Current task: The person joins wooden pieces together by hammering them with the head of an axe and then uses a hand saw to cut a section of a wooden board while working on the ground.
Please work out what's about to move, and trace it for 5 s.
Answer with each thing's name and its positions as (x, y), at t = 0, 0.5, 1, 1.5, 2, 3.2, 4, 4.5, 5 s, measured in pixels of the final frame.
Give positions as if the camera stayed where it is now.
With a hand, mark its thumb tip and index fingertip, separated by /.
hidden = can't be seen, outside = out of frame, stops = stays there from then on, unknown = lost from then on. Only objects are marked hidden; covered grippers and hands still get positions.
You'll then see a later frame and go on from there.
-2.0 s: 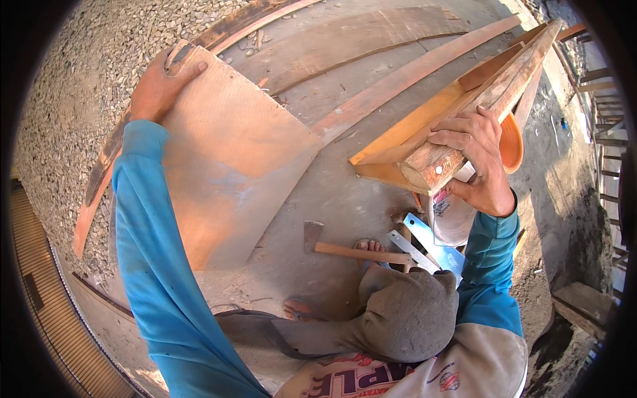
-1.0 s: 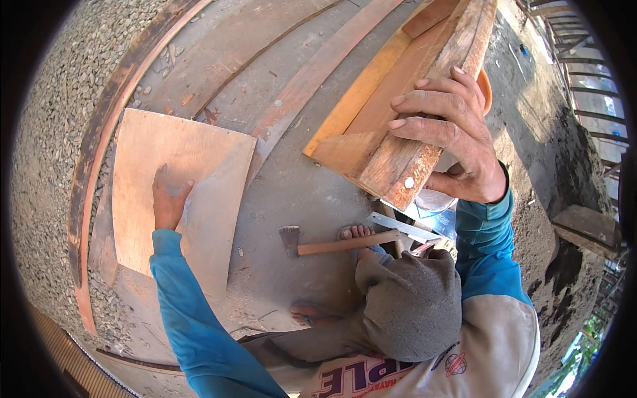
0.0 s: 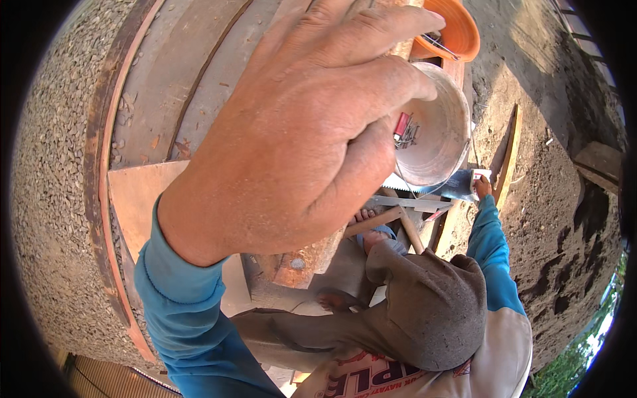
boat-shaped wooden frame with plywood side: (318, 254) outside outside outside outside outside outside outside outside
hand saw with white and red handle: (448, 184) (472, 194) (448, 257) (409, 315) outside (86, 201) (116, 199) (94, 208) (107, 237)
left hand: (352, 124)/(405, 97) (377, 159)/(402, 115) (303, 181)/(352, 140) (259, 144)/(303, 123) (298, 129)/(324, 135) (283, 82)/(360, 74) (305, 174)/(322, 154) (335, 165)/(345, 143) (326, 157)/(334, 139)
right hand: (476, 178)/(475, 174) (492, 186)/(491, 175) (482, 277)/(487, 272) (441, 368)/(446, 359) outside unknown

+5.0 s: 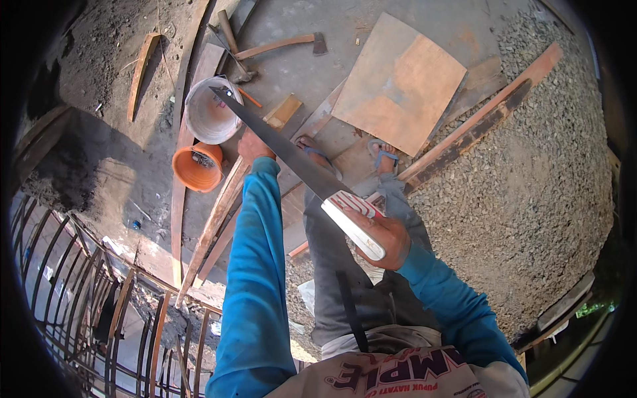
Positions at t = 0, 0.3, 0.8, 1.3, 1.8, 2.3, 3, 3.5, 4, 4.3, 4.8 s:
boat-shaped wooden frame with plywood side: (221, 204) (223, 202) (217, 193) (223, 198) (220, 196) (221, 195) (217, 199) (218, 192) (214, 192) (206, 181) (218, 193)
hand saw with white and red handle: (307, 171) (285, 151) (281, 150) (300, 168) (320, 185) (308, 173) (296, 165) (319, 181) (310, 177) (286, 156) (271, 143)
left hand: (266, 126)/(262, 129) (268, 127)/(264, 131) (258, 120)/(254, 125) (256, 122)/(255, 128) (256, 121)/(253, 128) (260, 120)/(254, 125) (253, 118)/(251, 125) (257, 117)/(253, 121) (249, 116)/(246, 122) (241, 111)/(235, 112) (256, 122)/(253, 128)
right hand: (357, 240)/(348, 204) (333, 222)/(321, 182) (333, 219)/(318, 181) (346, 235)/(338, 199) (364, 253)/(360, 220) (357, 244)/(350, 208) (348, 234)/(339, 196) (361, 248)/(359, 216) (356, 245)/(352, 217) (335, 226)/(325, 192) (317, 209)/(306, 177)

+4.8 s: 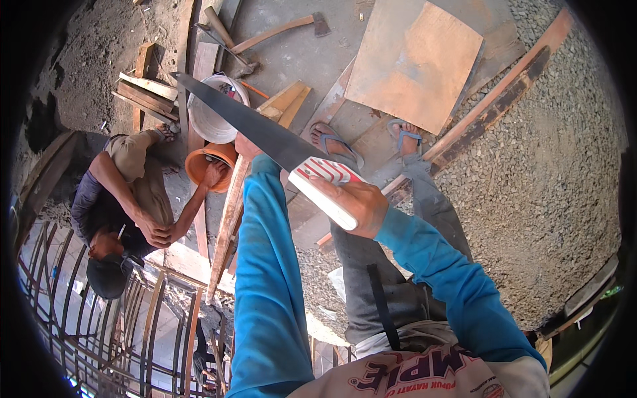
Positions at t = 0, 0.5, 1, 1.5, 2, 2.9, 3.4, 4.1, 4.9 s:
boat-shaped wooden frame with plywood side: (232, 199) (224, 200) (221, 202) (258, 156) (250, 157) (248, 158) (252, 166) (254, 163) (210, 197)
hand saw with white and red handle: (274, 144) (293, 159) (280, 144) (276, 138) (277, 138) (266, 132) (272, 135) (266, 135) (265, 131)
left hand: (260, 119)/(258, 126) (252, 112)/(252, 119) (252, 112)/(251, 115) (235, 104)/(231, 105) (221, 104)/(218, 104) (221, 104)/(219, 102) (230, 107)/(223, 107) (226, 101)/(225, 102) (238, 98)/(231, 101)
right hand: (334, 209)/(317, 178) (356, 230)/(346, 201) (341, 208)/(326, 177) (337, 193)/(320, 163) (340, 191)/(330, 161) (328, 188)/(315, 156) (337, 190)/(323, 161) (328, 191)/(310, 157) (340, 196)/(319, 164)

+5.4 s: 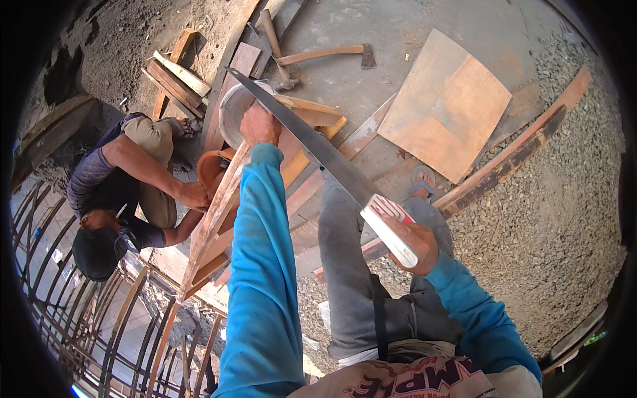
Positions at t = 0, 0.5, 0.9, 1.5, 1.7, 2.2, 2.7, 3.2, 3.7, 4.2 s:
boat-shaped wooden frame with plywood side: (229, 194) (230, 189) (278, 165) (279, 162) (281, 168) (275, 169) (277, 173) (273, 174) stops
hand saw with white and red handle: (333, 164) (344, 176) (321, 152) (354, 180) (287, 114) (284, 106) (277, 99) (266, 91) (271, 96) (275, 110)
left hand: (278, 104)/(271, 108) (276, 109)/(267, 107) (276, 106)/(268, 106) (274, 102)/(264, 98) (277, 98)/(268, 95) (270, 99)/(262, 96) (271, 99)/(265, 94) (265, 99)/(265, 95) (266, 101)/(260, 98) (269, 104)/(263, 98)
right hand: (386, 244)/(386, 213) (388, 244)/(389, 212) (369, 230)/(366, 192) (399, 246)/(403, 217) (338, 183)/(329, 144) (329, 182)/(325, 137) (312, 173)/(307, 128) (303, 173)/(294, 123) (308, 172)/(301, 127) (318, 181)/(311, 141)

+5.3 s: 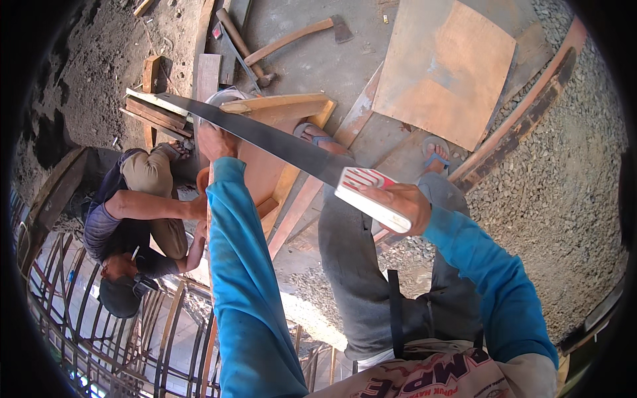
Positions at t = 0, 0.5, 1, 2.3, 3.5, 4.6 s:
boat-shaped wooden frame with plywood side: (259, 177) (257, 174) (260, 186) (230, 195) (272, 168) (281, 170)
hand saw with white and red handle: (301, 157) (311, 160) (244, 134) (259, 134) (282, 146) (354, 152)
left hand: (235, 111)/(224, 111) (226, 111)/(219, 113) (236, 118)/(224, 114) (250, 117)/(243, 114) (209, 102)/(204, 101) (213, 116)/(209, 121)
right hand: (378, 218)/(363, 188) (382, 220)/(376, 191) (305, 185)/(285, 151) (328, 193)/(305, 156) (307, 163)/(281, 138) (414, 186)/(410, 172)

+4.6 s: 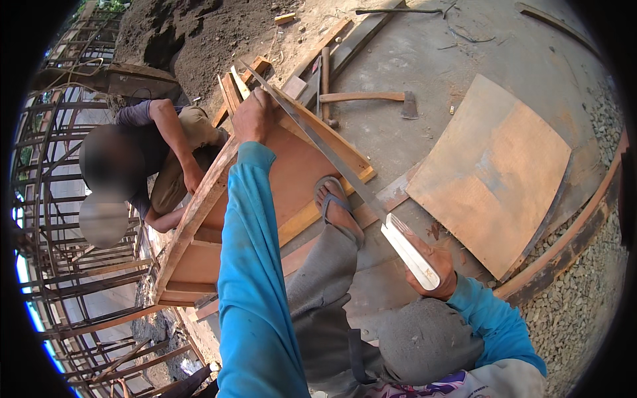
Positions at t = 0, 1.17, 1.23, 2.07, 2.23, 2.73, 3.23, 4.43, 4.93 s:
boat-shaped wooden frame with plywood side: (284, 189) (279, 190) (273, 191) (278, 198) (281, 191) (271, 189) (281, 193) (273, 209) (274, 206)
hand saw with white and red handle: (353, 181) (354, 181) (341, 170) (300, 128) (357, 184) (364, 186) (358, 187) (272, 100) (270, 98)
left hand: (263, 95)/(259, 101) (262, 98)/(254, 92) (259, 102)/(251, 98) (268, 103)/(260, 105) (269, 101)/(256, 97) (258, 100)/(249, 97) (264, 110)/(256, 109) stops
right hand: (409, 267)/(409, 233) (395, 262)/(403, 222) (375, 241)/(379, 197) (341, 205)/(341, 155) (401, 254)/(403, 222) (390, 250)/(400, 217) (393, 251)/(399, 216) (312, 179)/(307, 127) (316, 175)/(312, 123)

